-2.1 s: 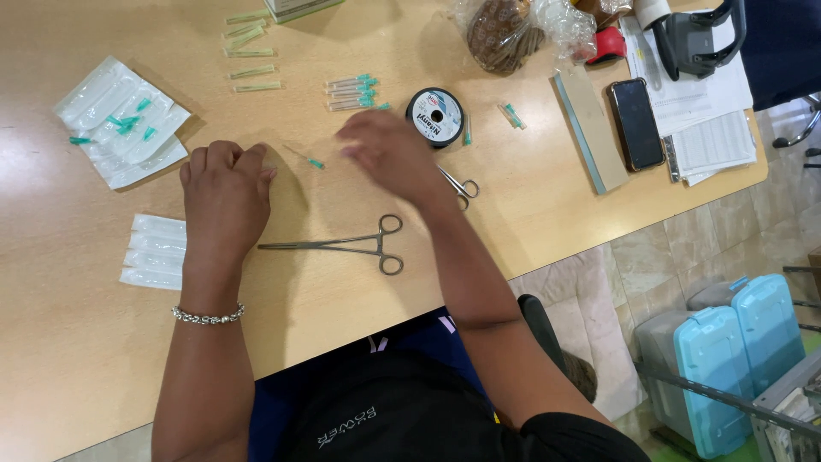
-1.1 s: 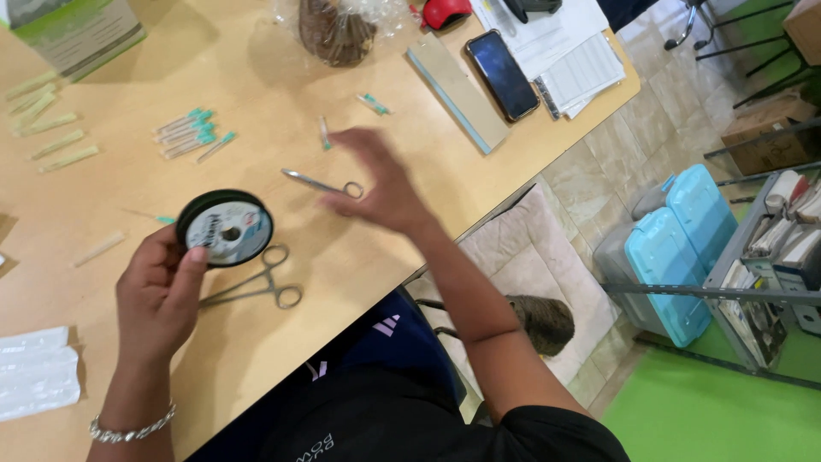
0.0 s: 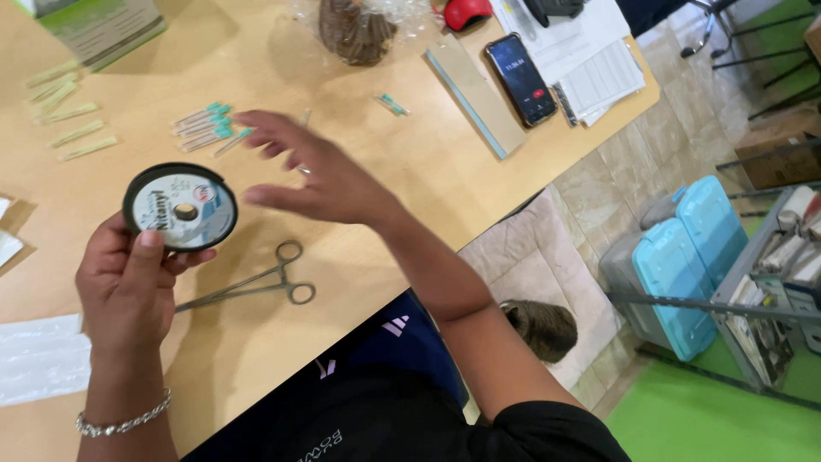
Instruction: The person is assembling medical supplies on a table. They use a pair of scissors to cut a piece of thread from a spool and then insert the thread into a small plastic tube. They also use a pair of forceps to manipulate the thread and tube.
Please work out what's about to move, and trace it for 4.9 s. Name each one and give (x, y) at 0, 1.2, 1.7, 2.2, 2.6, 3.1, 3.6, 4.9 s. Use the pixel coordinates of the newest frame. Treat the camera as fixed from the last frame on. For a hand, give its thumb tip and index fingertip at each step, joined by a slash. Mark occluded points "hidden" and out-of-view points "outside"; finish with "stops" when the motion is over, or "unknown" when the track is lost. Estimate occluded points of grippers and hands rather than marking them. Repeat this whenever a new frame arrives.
black spool of nylon thread: (181, 208) (261, 135) (265, 280) (265, 296) (274, 266) (276, 264) (244, 207) (244, 207)
small steel scissors: (305, 160) (305, 160) (305, 160) (305, 160) (305, 160) (305, 160) (305, 160) (270, 263)
left hand: (150, 234)/(150, 212) (19, 241)/(20, 238) outside outside (37, 255)/outside (163, 263)/(115, 214) (204, 223)/(203, 218) (174, 216)/(170, 214)
right hand: (247, 198)/(238, 121) (265, 122)/(258, 97) (236, 252)/(223, 268) (210, 278)/(219, 300) (218, 244)/(225, 260) (226, 245)/(231, 259) (210, 196)/(235, 187) (292, 245)/(295, 238)

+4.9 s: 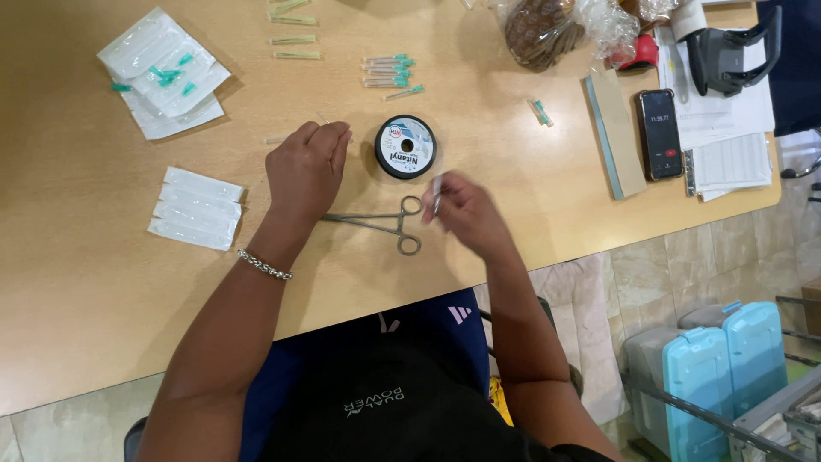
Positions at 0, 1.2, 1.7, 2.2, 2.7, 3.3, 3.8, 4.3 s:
small steel scissors: (437, 199) (470, 139) stops
left hand: (347, 132)/(342, 129) (326, 121)/(336, 125) (337, 132)/(340, 143) (296, 111)/(299, 114) (286, 158)/(249, 131) (347, 144)/(327, 121) (326, 143)/(330, 149) (327, 129)/(323, 135)
right hand: (428, 196)/(429, 191) (422, 146)/(424, 133) (382, 107)/(379, 112) unknown

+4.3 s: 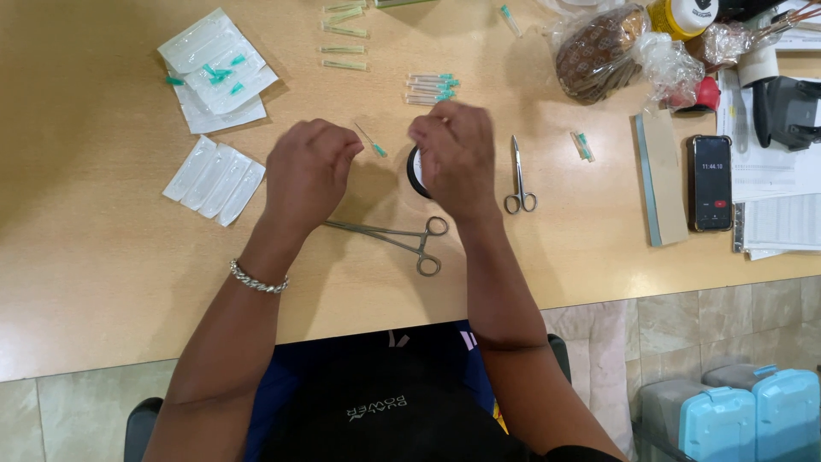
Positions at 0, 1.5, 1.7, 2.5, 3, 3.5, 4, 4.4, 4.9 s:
uncapped needle with teal hub: (372, 142) (309, 116) (308, 117) (306, 117) (308, 118) (311, 119) (310, 118) (282, 108) (308, 118)
left hand: (358, 142)/(353, 147) (304, 112)/(305, 98) (302, 114)/(302, 99) (300, 114)/(302, 99) (302, 116)/(303, 100) (304, 116)/(306, 100) (304, 116)/(305, 96) (279, 106)/(277, 84) (302, 115)/(297, 92)
right hand: (409, 131)/(413, 126) (357, 137)/(356, 136) (357, 138)/(356, 136) (354, 148)/(353, 147) (353, 148)/(353, 149) (353, 148)/(354, 148) (344, 150)/(347, 136) (346, 152)/(352, 148) (343, 154)/(350, 139)

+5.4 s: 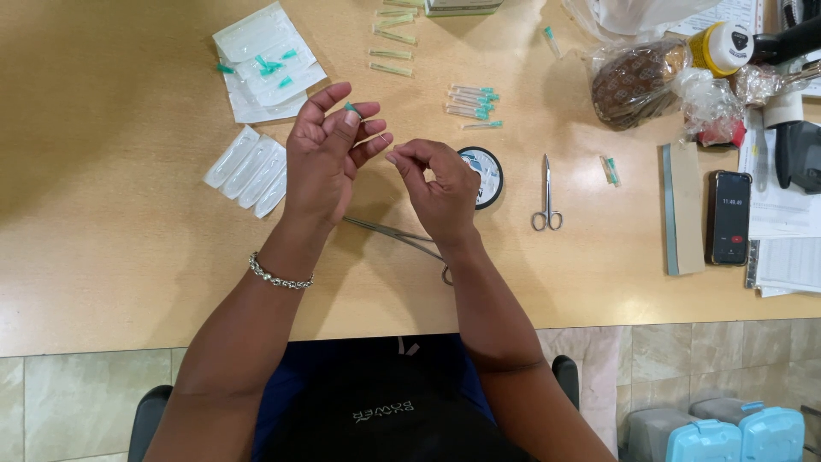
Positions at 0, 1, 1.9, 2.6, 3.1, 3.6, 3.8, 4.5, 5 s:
uncapped needle with teal hub: (359, 117) (400, 151) (405, 167) (412, 181) (415, 179) (410, 175) (407, 171) (415, 177) (415, 173)
left hand: (355, 113)/(347, 92) (399, 152)/(391, 109) (402, 157)/(402, 147) (415, 171)/(414, 163) (416, 173)/(418, 165) (407, 166)/(413, 158) (407, 162)/(411, 154) (416, 172)/(419, 163) (417, 172)/(420, 163)
right hand: (394, 155)/(400, 152) (404, 154)/(411, 136) (482, 123)/(497, 113) (442, 140)/(441, 131) (480, 117)/(479, 121) (519, 112)/(519, 103) (467, 130)/(472, 125) (447, 134)/(443, 119) (428, 145)/(425, 140)

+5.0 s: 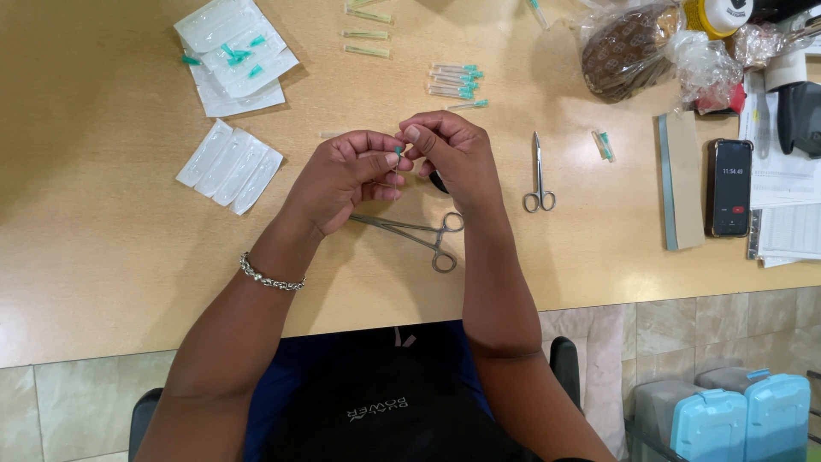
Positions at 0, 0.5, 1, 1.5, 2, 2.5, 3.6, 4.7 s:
uncapped needle with teal hub: (396, 160) (396, 160) (396, 160) (389, 157) (378, 147) (348, 122) (377, 133) (386, 130)
left hand: (398, 159)/(401, 149) (397, 158)/(400, 149) (399, 158)/(401, 149) (393, 151)/(394, 141) (375, 133)/(376, 124) (344, 116)/(342, 106) (379, 139)/(373, 126) (362, 128)/(362, 123)
right hand: (406, 129)/(404, 124) (407, 131)/(406, 124) (403, 134)/(404, 131) (400, 136)/(396, 129) (405, 131)/(395, 126) (403, 138)/(394, 131) (391, 138)/(394, 139) (445, 272)/(442, 220)

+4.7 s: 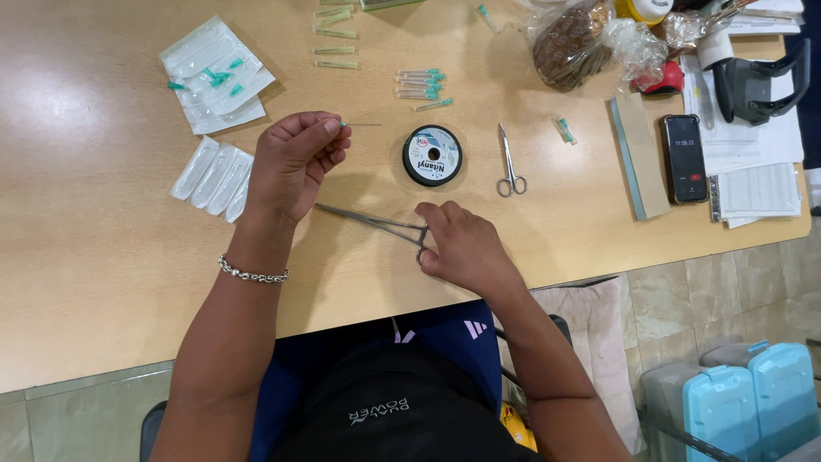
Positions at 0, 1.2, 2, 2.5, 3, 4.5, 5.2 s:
uncapped needle with teal hub: (358, 124) (345, 109) (303, 87) (314, 92) (315, 89) (314, 93) (304, 103)
long steel forceps: (389, 226) (386, 235) (331, 169) (337, 162) stops
left hand: (336, 124)/(336, 121) (322, 111)/(322, 109) (282, 94)/(283, 98) (293, 96)/(290, 100) (292, 96)/(290, 94) (298, 100)/(300, 100) (298, 108)/(304, 108)
right hand: (431, 257)/(422, 210) (440, 250)/(435, 233) (329, 254)/(344, 216) (338, 234)/(358, 220) (333, 227)/(356, 221) (340, 230)/(362, 226) (359, 232)/(369, 238)

